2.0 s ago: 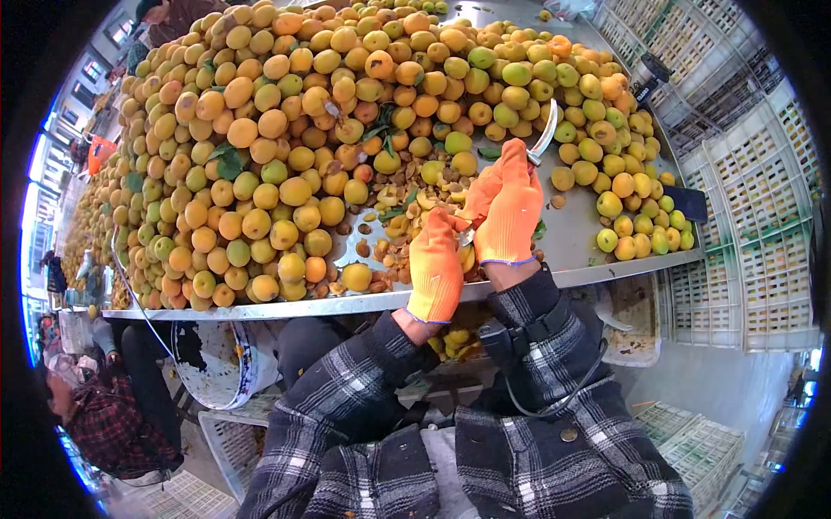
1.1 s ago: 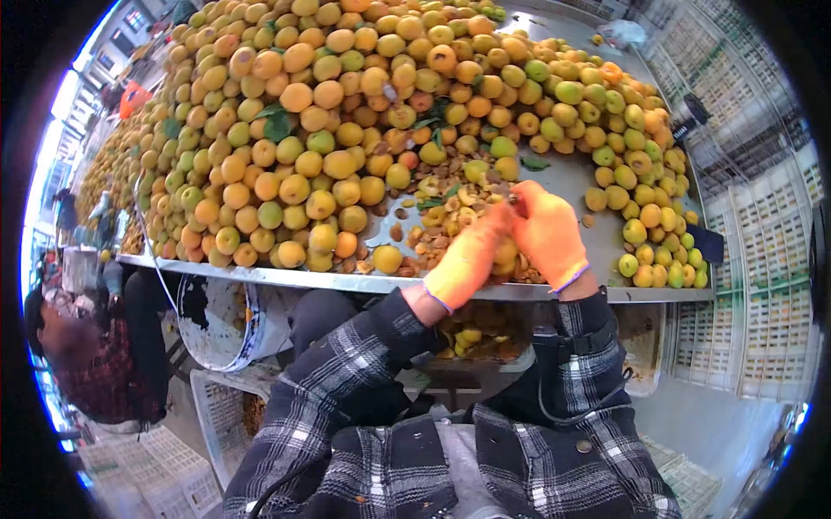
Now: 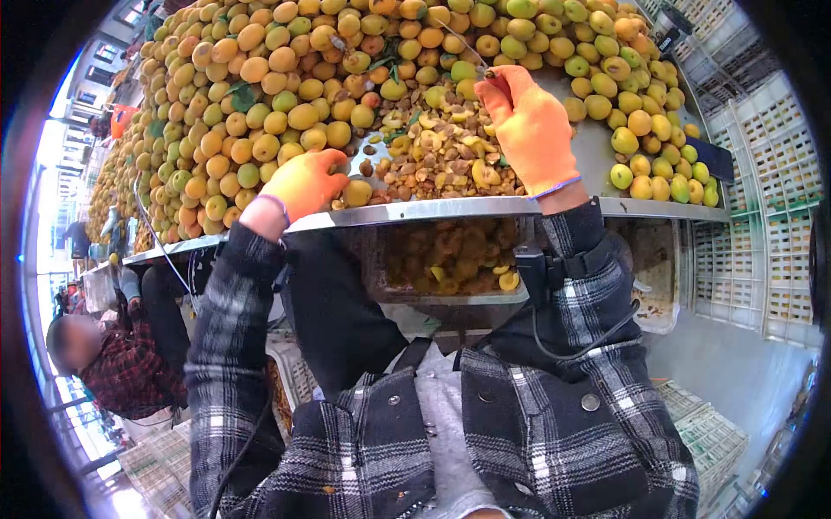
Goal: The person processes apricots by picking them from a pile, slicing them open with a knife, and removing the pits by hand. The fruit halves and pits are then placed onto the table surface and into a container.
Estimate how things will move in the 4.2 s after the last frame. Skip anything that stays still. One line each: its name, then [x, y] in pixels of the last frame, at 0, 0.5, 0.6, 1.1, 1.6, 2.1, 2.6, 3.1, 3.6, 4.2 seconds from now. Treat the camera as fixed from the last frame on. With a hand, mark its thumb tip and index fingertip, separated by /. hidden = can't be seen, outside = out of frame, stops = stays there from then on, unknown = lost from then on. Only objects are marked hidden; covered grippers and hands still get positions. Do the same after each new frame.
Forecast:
curved pitting knife: [486, 71] [481, 73] [486, 73] [461, 89] [457, 106] [448, 115] [442, 111] [445, 124] stops
yellow apricot: [357, 193] [378, 192] [380, 190] [423, 120] [428, 113] [426, 124] [410, 103] [422, 112] [415, 110] [415, 109]
left hand: [340, 179]/[341, 165] [383, 195]/[375, 183] [386, 195]/[375, 187] [404, 117]/[433, 98] [427, 110]/[440, 92] [429, 119]/[439, 107] [402, 97]/[416, 80] [422, 107]/[426, 87] [407, 92]/[421, 86] [414, 96]/[432, 98]
right hand: [478, 87]/[492, 80] [477, 89]/[491, 86] [475, 90]/[490, 90] [468, 98]/[454, 122] [453, 115]/[467, 115] [439, 126]/[458, 128] [447, 114]/[443, 148] [443, 138]/[459, 144] [439, 142]/[457, 135] [439, 142]/[452, 127]

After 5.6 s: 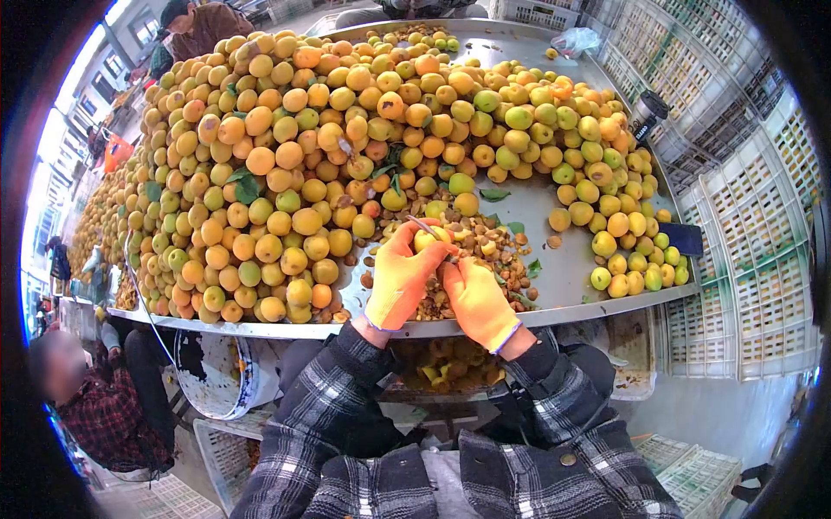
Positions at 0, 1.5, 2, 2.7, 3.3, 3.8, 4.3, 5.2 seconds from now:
curved pitting knife: [449, 254] [533, 211] [519, 218] [514, 213] [449, 246] [536, 205] [560, 198] [520, 217]
yellow apricot: [431, 241] [440, 275] [457, 288] [450, 287] [444, 267] [462, 365] hidden hidden
yellow apricot: [465, 204] [465, 204] [465, 204] [465, 204] [465, 204] [465, 204] [465, 204] [458, 221]
left hand: [443, 243]/[439, 223] [431, 252]/[449, 251] [436, 250]/[458, 266] [416, 250]/[443, 259] [432, 238]/[444, 251] [466, 336]/[471, 345] [479, 259]/[463, 255] [445, 204]/[468, 218]
right hand: [444, 264]/[445, 275] [506, 209]/[497, 226] [493, 209]/[480, 222] [501, 197]/[497, 225] [444, 262]/[464, 254] [523, 215]/[533, 215] [547, 209]/[552, 214] [523, 227]/[511, 244]

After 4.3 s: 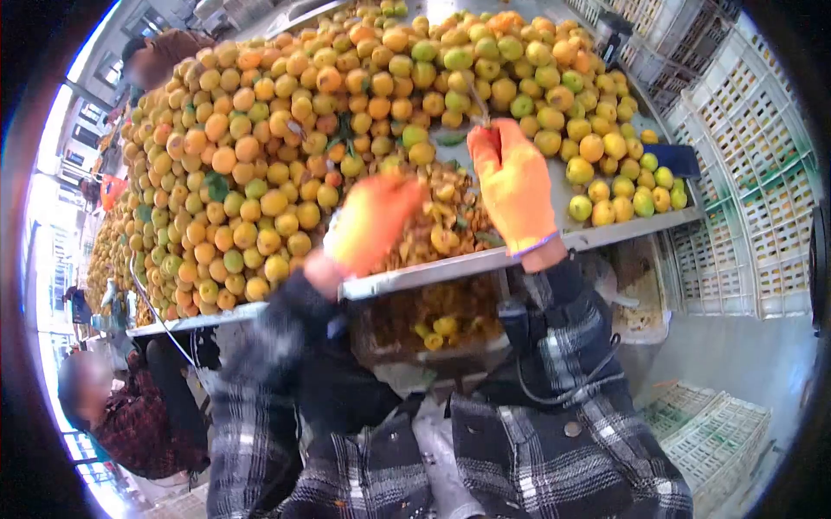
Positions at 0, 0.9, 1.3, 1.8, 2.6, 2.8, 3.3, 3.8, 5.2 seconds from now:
curved pitting knife: [486, 121] [443, 148] [407, 181] [408, 188] [398, 186] [401, 201] [403, 204] stops
yellow apricot: [421, 153] [398, 170] [383, 195] [386, 200] [366, 188] [365, 188] [371, 190] [392, 197] [381, 192]
left hand: [421, 201]/[407, 201] [382, 156]/[408, 165] [358, 182]/[399, 181] [373, 191]/[404, 197] [339, 176]/[378, 173] [338, 177]/[389, 171] [348, 178]/[387, 177] [382, 185]/[405, 181] [365, 182]/[395, 184]
right hand: [471, 134]/[484, 139] [447, 158]/[441, 179] [406, 191]/[416, 197] [403, 196]/[416, 202] [403, 196]/[403, 222] [396, 210]/[406, 219] [397, 213]/[415, 219] [406, 217]/[418, 213] [402, 217]/[416, 207]

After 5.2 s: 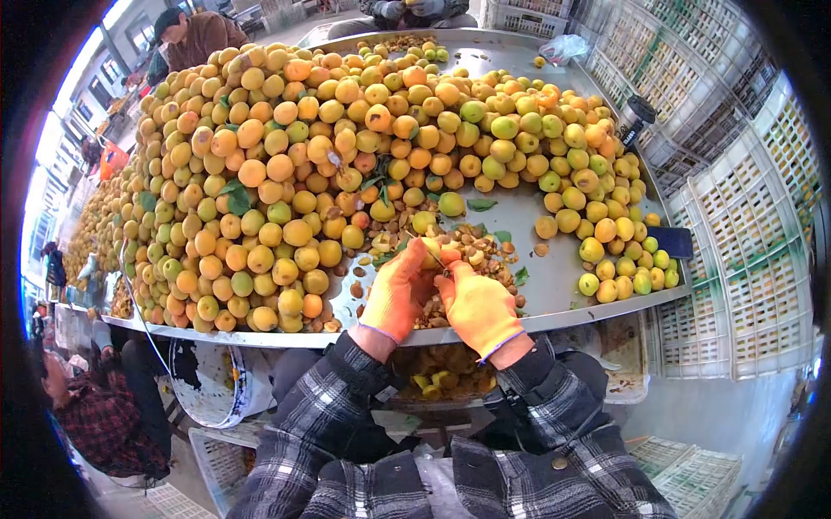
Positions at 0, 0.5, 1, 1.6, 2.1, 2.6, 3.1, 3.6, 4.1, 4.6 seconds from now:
curved pitting knife: [445, 269] [450, 266] [464, 243] [460, 235] [514, 220] [503, 217] [439, 243] [473, 223] [518, 206] [518, 207]
yellow apricot: [430, 253] [436, 253] [438, 259] [423, 272] [453, 302] [443, 297] [426, 276] [460, 388] hidden hidden
left hand: [416, 240]/[441, 246] [441, 259]/[445, 241] [437, 260]/[444, 247] [409, 251]/[431, 248] [427, 264]/[457, 283] [421, 260]/[445, 275] [398, 237]/[440, 261] [481, 358]/[482, 383] [451, 330]/[452, 343] [458, 205]/[460, 189]
right hand: [442, 279]/[453, 270] [450, 270]/[444, 294] [449, 257]/[467, 260] [447, 247]/[461, 255] [491, 213]/[477, 234] [495, 203]/[488, 239] [427, 276]/[449, 259] [467, 240]/[482, 228] [510, 220]/[513, 217] [515, 219]/[520, 218]

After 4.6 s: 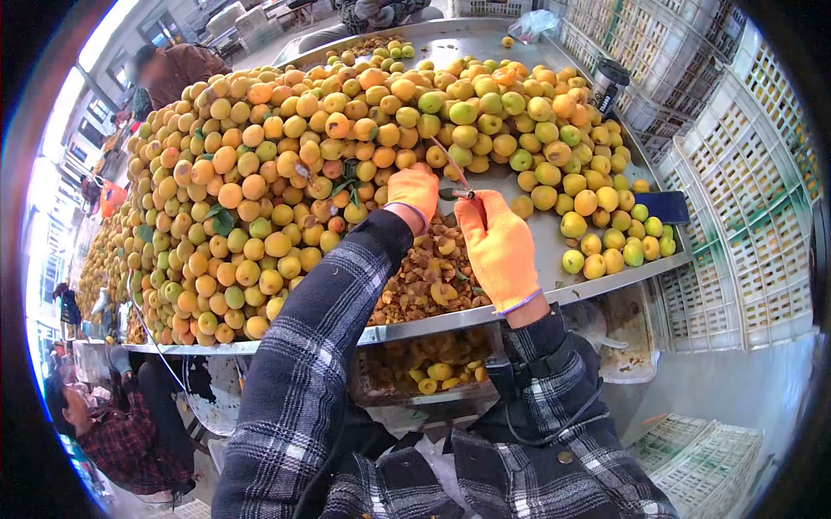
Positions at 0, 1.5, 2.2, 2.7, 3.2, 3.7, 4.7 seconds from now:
curved pitting knife: [466, 191] [410, 245] [399, 252] [409, 249] [405, 254] [409, 257] [402, 255]
green apricot: hidden [380, 253] [366, 238] [383, 237] [371, 239] stops
left hand: [427, 197]/[427, 181] [371, 242]/[390, 233] [343, 230]/[372, 215] [355, 229]/[390, 213] [370, 231]/[382, 210] [379, 232]/[392, 220] [382, 235]/[383, 223]
right hand: [462, 203]/[471, 202] [401, 256]/[415, 255] [396, 260]/[400, 272] [404, 263]/[417, 263] [403, 269]/[413, 261] [404, 270]/[414, 255] [400, 268]/[406, 265]

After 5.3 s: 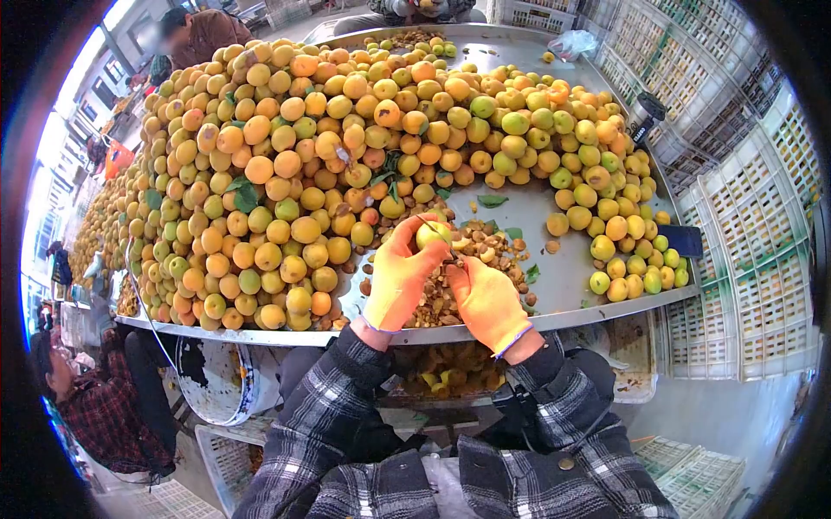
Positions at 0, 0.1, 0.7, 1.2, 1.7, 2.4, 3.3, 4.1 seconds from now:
curved pitting knife: [456, 258] [458, 258] [444, 260] [460, 260] [452, 254] [470, 236] [421, 286] [455, 233]
green apricot: [432, 237] [435, 237] [432, 244] [437, 240] [439, 240] [449, 255] hidden [426, 239]
left hand: [440, 232]/[440, 221] [445, 239]/[442, 220] [441, 240]/[438, 225] [458, 246]/[416, 197] [455, 245]/[432, 207] [418, 233]/[443, 237] [453, 277]/[461, 272] [403, 223]/[441, 221]
right hand: [452, 269]/[461, 270] [454, 270]/[460, 265] [445, 272]/[440, 280] [457, 269]/[462, 270] [456, 271]/[443, 304] [457, 243]/[463, 238] [431, 279]/[442, 264] [446, 246]/[448, 255]

